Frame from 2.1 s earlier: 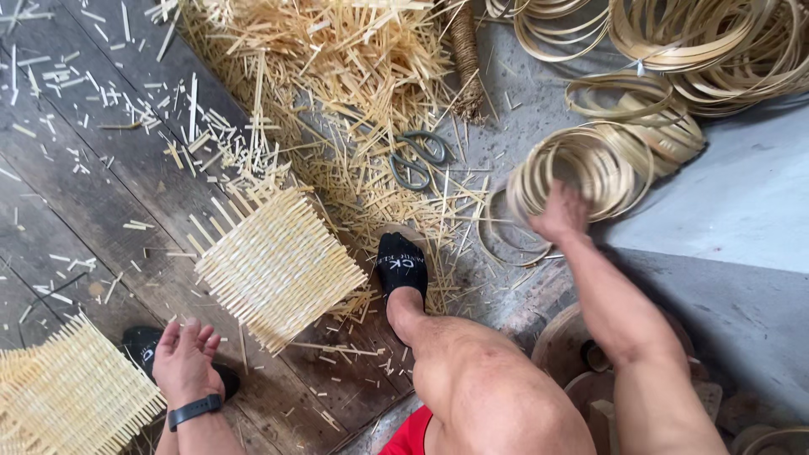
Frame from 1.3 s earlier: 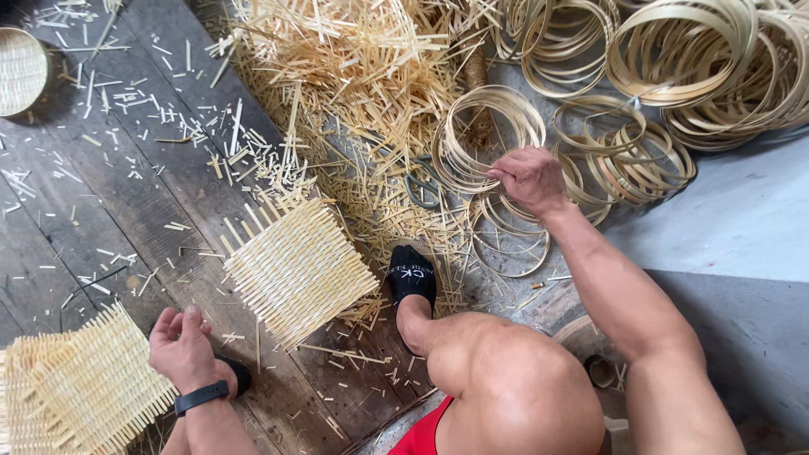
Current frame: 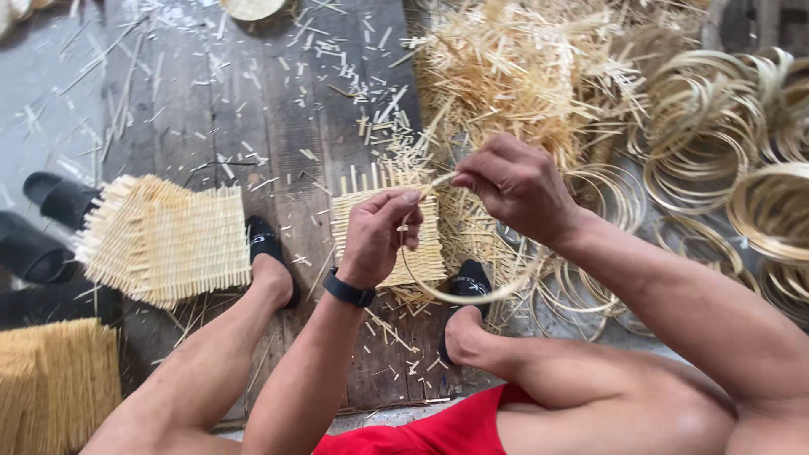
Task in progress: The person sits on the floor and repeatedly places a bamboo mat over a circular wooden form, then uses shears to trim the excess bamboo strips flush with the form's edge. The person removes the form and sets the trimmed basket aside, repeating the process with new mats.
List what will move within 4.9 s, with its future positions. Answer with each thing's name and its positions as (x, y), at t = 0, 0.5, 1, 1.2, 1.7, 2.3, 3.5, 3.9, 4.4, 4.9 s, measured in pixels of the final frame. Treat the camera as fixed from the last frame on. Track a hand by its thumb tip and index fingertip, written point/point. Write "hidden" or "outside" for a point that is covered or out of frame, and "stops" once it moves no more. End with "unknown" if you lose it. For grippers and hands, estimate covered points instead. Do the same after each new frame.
woven bamboo mat: (398, 240) (398, 240) (398, 240) (398, 240) (398, 240) (398, 240) (398, 240) (394, 216) (400, 227) (394, 235)
thin bamboo hoop: (470, 238) (430, 251) (382, 219) (391, 229) (383, 219) (386, 236) (389, 233) (398, 229) (403, 239) (395, 243)
left hand: (404, 185)/(422, 193) (376, 169)/(398, 202) (327, 165)/(336, 185) (348, 174)/(340, 192) (332, 206)/(331, 201) (344, 242)/(338, 234) (352, 232)/(345, 229) (383, 199)/(385, 193) stops
right hand: (453, 181)/(458, 170) (385, 199)/(391, 185) (428, 154)/(435, 180) (422, 167)/(437, 191) (426, 197)/(425, 192) (424, 221)/(425, 215) (422, 216)/(427, 211) (374, 280)/(366, 231) (386, 237)/(384, 226) (390, 191)/(398, 200)

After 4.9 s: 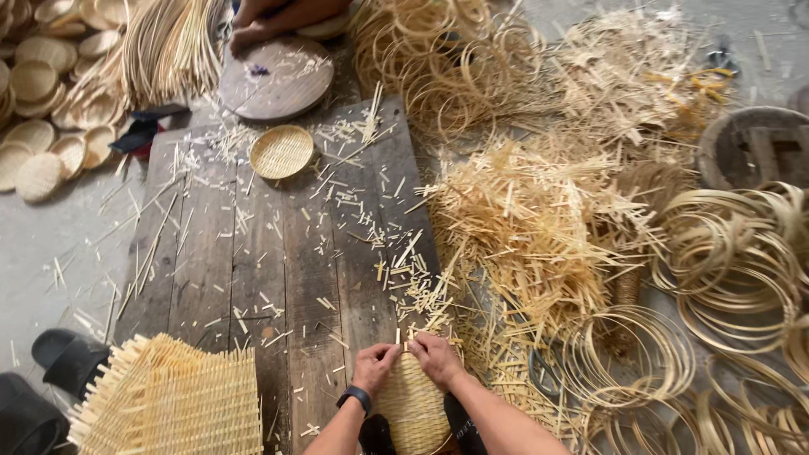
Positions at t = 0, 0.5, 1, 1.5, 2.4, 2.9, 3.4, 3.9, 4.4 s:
woven bamboo mat: (417, 397) (439, 374) (423, 395) (428, 398) (427, 389) (425, 386) (423, 391) (423, 398) (421, 391)
thin bamboo hoop: (417, 399) (431, 371) (417, 401) (419, 406) (423, 394) stops
round dark wooden form: hidden (423, 382) (417, 401) (419, 406) (425, 394) stops
large metal shears: (544, 364) (544, 364) (544, 364) (545, 359) (551, 359) (550, 403) (477, 372) stops
left hand: (401, 343)/(402, 344) (419, 391)/(420, 362) (442, 415)/(423, 368) (443, 449)/(429, 380) (447, 422)/(445, 371) (440, 427)/(423, 367) (446, 416)/(427, 369) (432, 436)/(441, 383) (444, 420)/(412, 370)
right hand: (410, 340)/(418, 347) (536, 353)/(547, 351) (521, 391)/(540, 370) (540, 380)/(557, 361) (543, 381)/(559, 355) (547, 434)/(570, 432) (504, 380)/(516, 372) (500, 379)/(513, 364) (495, 385)/(512, 366)

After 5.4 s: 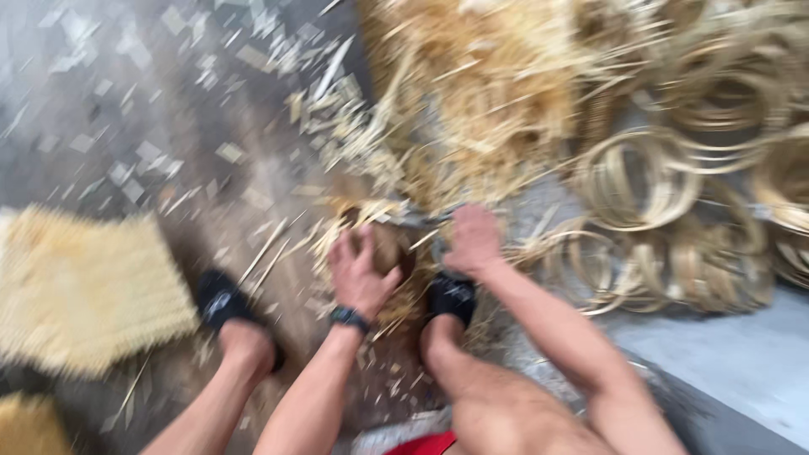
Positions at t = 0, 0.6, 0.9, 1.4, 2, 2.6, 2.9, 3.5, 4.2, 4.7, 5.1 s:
woven bamboo mat: (370, 250) (368, 253) (369, 253) (362, 247) (363, 244) (366, 246) (368, 244) (364, 247) (369, 255) (379, 267) (377, 267)
large metal shears: (427, 224) (426, 223) (423, 216) (432, 213) (416, 213) (424, 218) (421, 218) (431, 219) (493, 188) (489, 199) (489, 199)
left hand: (395, 271)/(366, 224) (379, 286)/(370, 230) (371, 285)/(374, 229) (382, 270)/(347, 219) (371, 278)/(364, 219) (393, 269)/(364, 217) (398, 266)/(372, 215) (389, 277)/(383, 224) (387, 258)/(355, 233) (370, 218)/(361, 215) (341, 229)/(326, 225)
right hand: (457, 250)/(461, 223) (454, 231)/(466, 227) (445, 226)/(449, 214) (457, 218)/(461, 209) (441, 234)/(453, 208) (450, 223)/(463, 211) (438, 229)/(459, 205) (450, 220)/(464, 208) (469, 209)/(524, 186) (409, 243)/(413, 241) (417, 244)/(422, 247)

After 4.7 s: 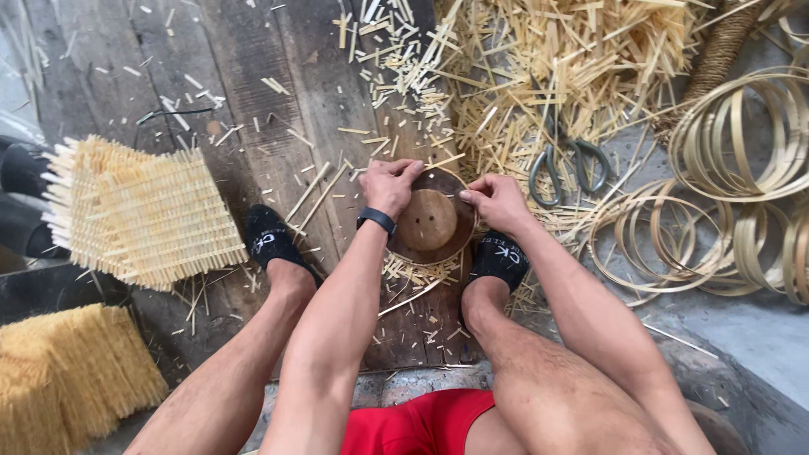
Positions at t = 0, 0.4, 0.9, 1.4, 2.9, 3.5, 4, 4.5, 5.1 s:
woven bamboo mat: (427, 217) (426, 218) (422, 220) (400, 205) outside outside stops
woven bamboo mat: (171, 215) (171, 215) (171, 215) (171, 215) (171, 215) (171, 215) (150, 202) (384, 185) (395, 196)
thin bamboo hoop: (427, 216) (426, 216) (422, 220) (400, 205) outside outside stops
round dark wooden form: (427, 217) (425, 218) (419, 217) (398, 201) (491, 190) (414, 187) (403, 177) hidden hidden
left hand: (421, 164)/(412, 160) (389, 173)/(375, 168) (375, 215)/(375, 215) (379, 231)/(378, 224) (354, 129)/(353, 115) (317, 176)/(290, 157) (233, 213)/(170, 200) (368, 240)/(391, 212) (347, 212)/(343, 201)
right hand: (461, 194)/(466, 192) (471, 196)/(476, 200) (460, 201)/(463, 205) (442, 220)/(441, 225) (520, 203)/(498, 179) (442, 187)/(445, 192) (456, 184)/(450, 193) (464, 165)/(457, 163) (455, 179)/(464, 164)

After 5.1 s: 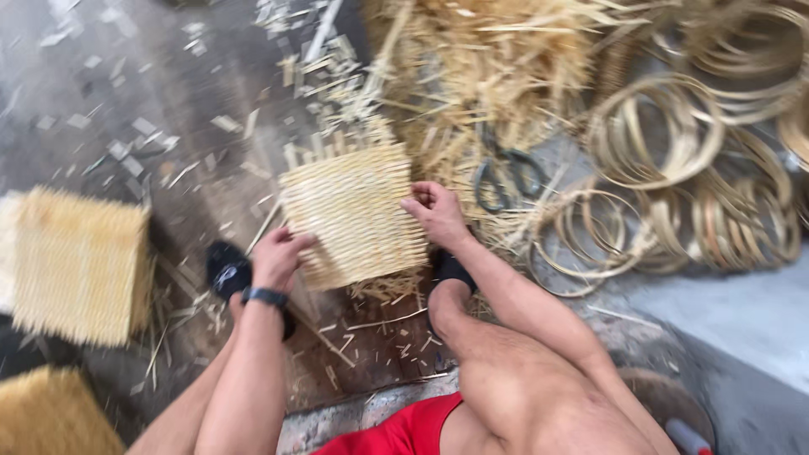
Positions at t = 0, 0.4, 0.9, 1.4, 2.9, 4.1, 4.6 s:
thin bamboo hoop: hidden hidden (655, 130) (452, 229) (341, 198) (371, 191) (371, 192)
left hand: (312, 238)/(307, 229) (267, 234)/(245, 229) (243, 229)/(212, 218) (402, 184)/(422, 187) (235, 164)/(262, 177) (325, 199)/(314, 196) (325, 203)/(315, 199)
right hand: (410, 196)/(416, 182) (620, 164)/(622, 164) (616, 159)/(618, 157) (475, 198)/(468, 156) (400, 139)/(392, 134) (414, 174)/(422, 162) (411, 176)/(418, 163)

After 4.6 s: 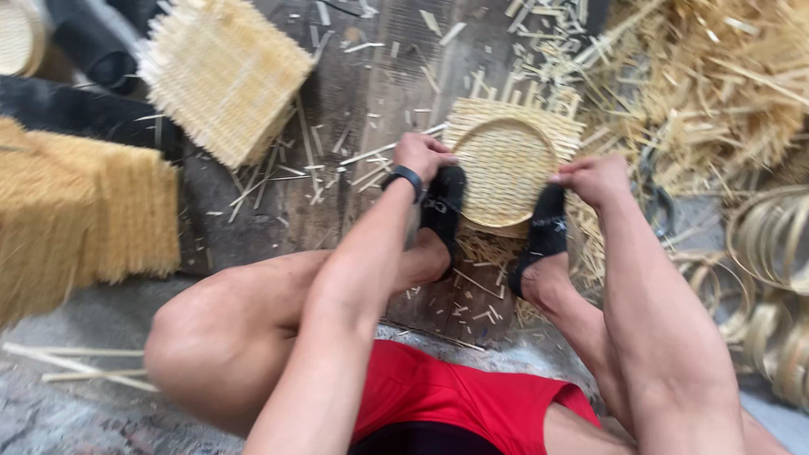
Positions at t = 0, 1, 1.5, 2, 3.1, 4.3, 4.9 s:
woven bamboo mat: (508, 164) (504, 186) (499, 188) (498, 199) (507, 193) stops
thin bamboo hoop: (503, 172) (502, 187) (496, 189) (492, 197) (504, 194) stops
large metal shears: (650, 196) (650, 196) (650, 196) (632, 195) (620, 264) (721, 236) (560, 208)
left hand: (456, 160)/(447, 150) (504, 132)/(505, 135) (504, 164)/(500, 138) (470, 245)/(485, 236) (515, 230)/(526, 170) (603, 172)/(601, 171) (524, 214)/(485, 161)
right hand: (549, 177)/(560, 169) (522, 136)/(522, 145) (644, 132)/(646, 162) (617, 219)/(644, 206) (614, 284)/(617, 279) (674, 262)/(649, 248) (562, 232)/(588, 225)

